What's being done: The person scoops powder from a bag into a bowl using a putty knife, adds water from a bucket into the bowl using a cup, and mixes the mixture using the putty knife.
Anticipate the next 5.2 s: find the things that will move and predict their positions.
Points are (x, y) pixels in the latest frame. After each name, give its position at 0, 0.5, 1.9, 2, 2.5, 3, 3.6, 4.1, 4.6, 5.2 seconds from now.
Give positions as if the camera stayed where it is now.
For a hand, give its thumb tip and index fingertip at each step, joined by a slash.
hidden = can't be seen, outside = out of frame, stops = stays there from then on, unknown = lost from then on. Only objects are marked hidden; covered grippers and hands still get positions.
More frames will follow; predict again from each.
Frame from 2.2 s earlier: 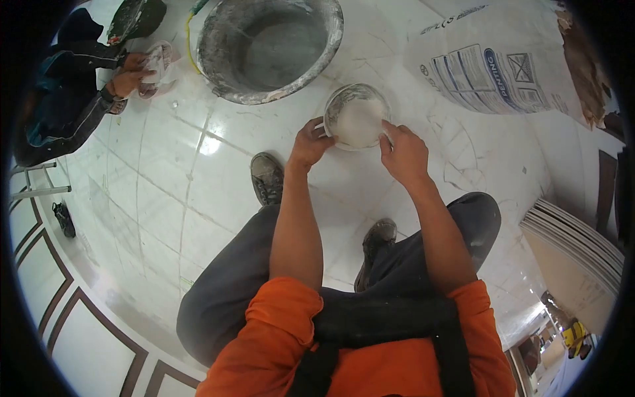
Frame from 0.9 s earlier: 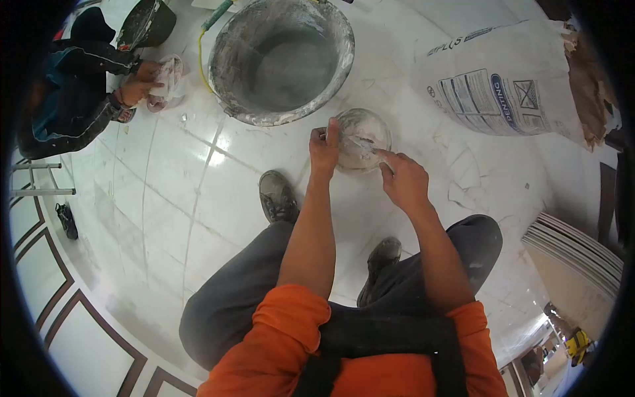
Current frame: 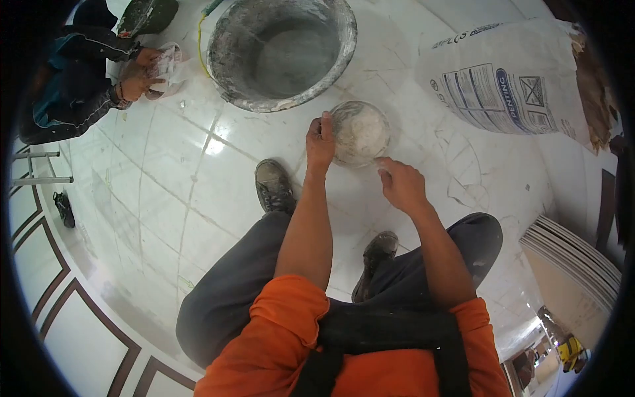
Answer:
putty knife: (373, 162) (369, 154) (375, 143) (377, 136) (371, 149) (382, 148) (381, 133) (371, 156) (371, 155) (379, 150)
right hand: (381, 174)/(377, 163) (383, 169)/(378, 157) (387, 157)/(381, 145) (387, 152)/(381, 141) (380, 165)/(378, 151) (385, 161)/(386, 148) (391, 146)/(387, 135) (384, 165)/(378, 158) (383, 162)/(377, 152) (389, 158)/(383, 151)

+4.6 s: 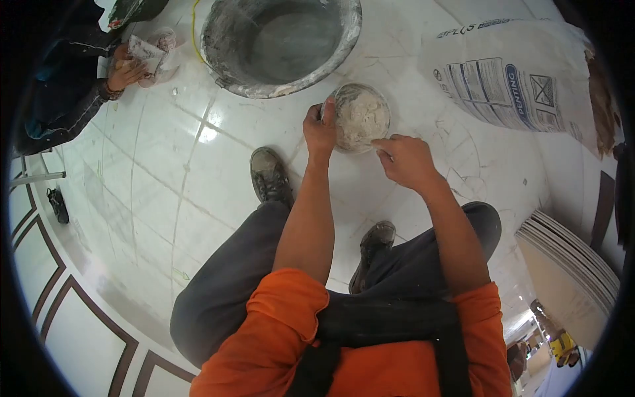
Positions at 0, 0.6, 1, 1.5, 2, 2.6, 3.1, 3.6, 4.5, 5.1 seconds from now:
small round mixing bowl: (358, 118) (358, 119) (358, 119) (357, 120) (357, 117) (355, 119) (354, 119) (354, 123) (385, 121) (369, 129)
putty knife: (372, 144) (379, 139) (375, 141) (383, 142) (384, 129) (375, 131) (371, 117) (372, 131) (415, 137) (396, 151)
left hand: (332, 98)/(327, 108) (331, 99)/(328, 109) (330, 99)/(327, 108) (328, 99)/(328, 112) (329, 96)/(328, 112) (325, 97)/(327, 113) (328, 97)/(327, 111) (326, 99)/(327, 116) (389, 82)/(373, 87) (389, 135)/(379, 108)
right hand: (384, 151)/(378, 141) (390, 147)/(384, 141) (386, 154)/(379, 145) (393, 153)/(387, 145) (389, 143)/(385, 133) (383, 145)/(379, 132) (387, 133)/(376, 116) (383, 142)/(378, 129) (418, 146)/(419, 137) (398, 167)/(399, 153)

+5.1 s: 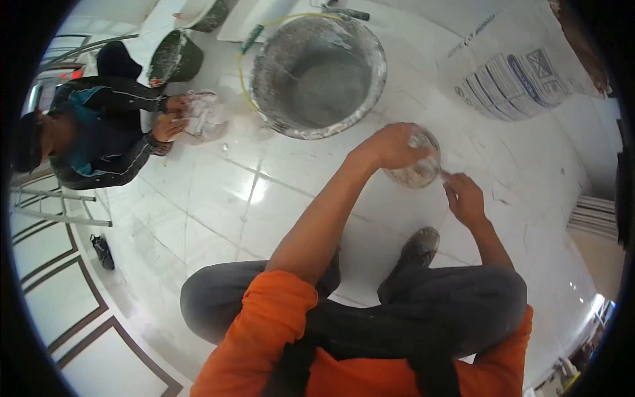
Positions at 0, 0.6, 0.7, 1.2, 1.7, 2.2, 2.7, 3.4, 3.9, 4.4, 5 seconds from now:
clear plastic cup: hidden hidden hidden hidden (334, 76) (317, 82) (314, 66) (349, 53) (447, 152) (426, 155) (432, 161)
left hand: (433, 154)/(418, 133) (303, 73)/(307, 73) (305, 73)/(310, 74) (310, 88)/(314, 83) (318, 83)/(319, 75) (302, 92)/(307, 86) (304, 83)/(307, 77) (323, 41)/(310, 42) (429, 144)/(416, 136) (402, 169)/(400, 164) (404, 175)/(401, 172)
right hand: (447, 187)/(444, 174) (499, 180)/(498, 164) (494, 184)/(494, 169) (485, 199)/(487, 189) (478, 188)/(478, 178) (467, 179)/(469, 169) (469, 179)/(470, 168) (470, 178)/(470, 166) (476, 184)/(477, 174) stops

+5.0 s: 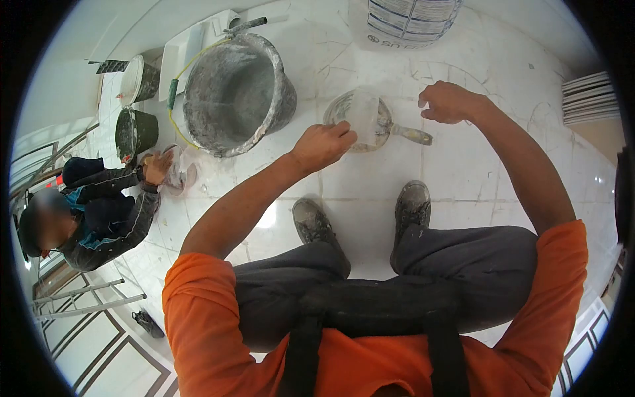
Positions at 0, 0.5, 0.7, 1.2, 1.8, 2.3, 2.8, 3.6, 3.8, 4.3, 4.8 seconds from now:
putty knife: (400, 131) (400, 131) (400, 131) (400, 131) (398, 130) (403, 140) (403, 142) (420, 142) (410, 146) (436, 146) (414, 140)
clear plastic cup: (363, 116) (368, 119) (370, 119) (259, 61) (251, 108) stops
left hand: (348, 142)/(342, 141) (345, 146)/(345, 145) (342, 153)/(347, 149) (260, 91)/(247, 92) (303, 122)/(281, 127) (330, 124)/(321, 130) (340, 127)/(347, 128) (339, 123)/(346, 126) stops
right hand: (427, 117)/(426, 106) (428, 117)/(427, 106) (428, 116)/(427, 106) (421, 115)/(421, 104) (412, 147)/(408, 123) (412, 148)/(411, 137) (411, 158)/(404, 143) (429, 149)/(428, 148) (417, 143)/(416, 158) (441, 147)/(439, 157) (433, 156)/(413, 138)

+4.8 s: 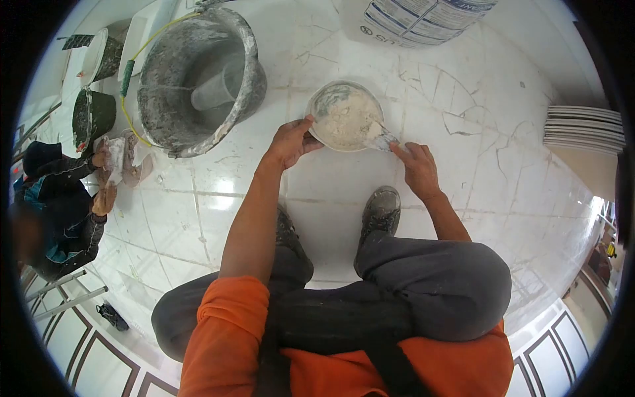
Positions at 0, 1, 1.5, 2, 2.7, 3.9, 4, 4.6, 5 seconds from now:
small round mixing bowl: (345, 116) (346, 116) (349, 119) (352, 121) (357, 118) (360, 120) stops
putty knife: (391, 143) (407, 150) (407, 132) (384, 147) (382, 145) (391, 121) (383, 133) (387, 123) (375, 119)
left hand: (312, 114)/(318, 123) (313, 113)/(317, 121) (322, 121)/(321, 120) (328, 129)/(322, 121) (336, 128)/(323, 118) (339, 128)/(326, 118) stops
right hand: (410, 163)/(391, 144) (411, 151)/(412, 165) (418, 149)/(417, 130) (397, 164)/(393, 145) (398, 162)/(386, 142) (407, 143)/(395, 122) (401, 154)/(387, 136) (403, 146)/(392, 126) (395, 141)/(380, 119)

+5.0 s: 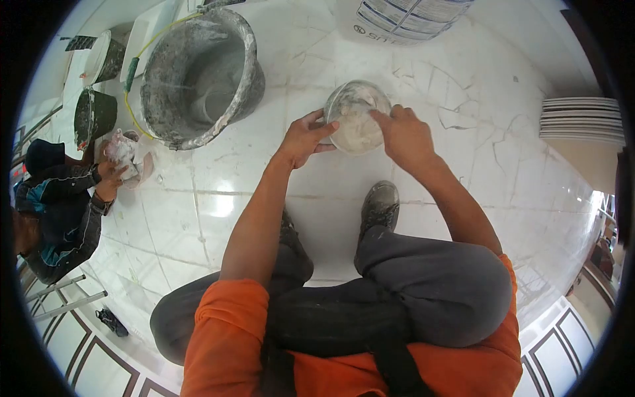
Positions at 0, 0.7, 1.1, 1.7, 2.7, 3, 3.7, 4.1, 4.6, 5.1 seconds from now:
putty knife: (370, 111) (365, 134) (374, 126) (376, 129) (395, 123) (391, 142) (384, 143) (379, 139) (382, 143) (375, 149)
right hand: (390, 133)/(376, 112) (385, 153)/(371, 134) (391, 145)/(378, 128) (389, 143)/(382, 130) (411, 134)/(409, 127) (398, 147)/(398, 148) (389, 147)/(392, 151) (394, 159)/(380, 143) (400, 153)/(388, 144) (397, 162)/(382, 150)

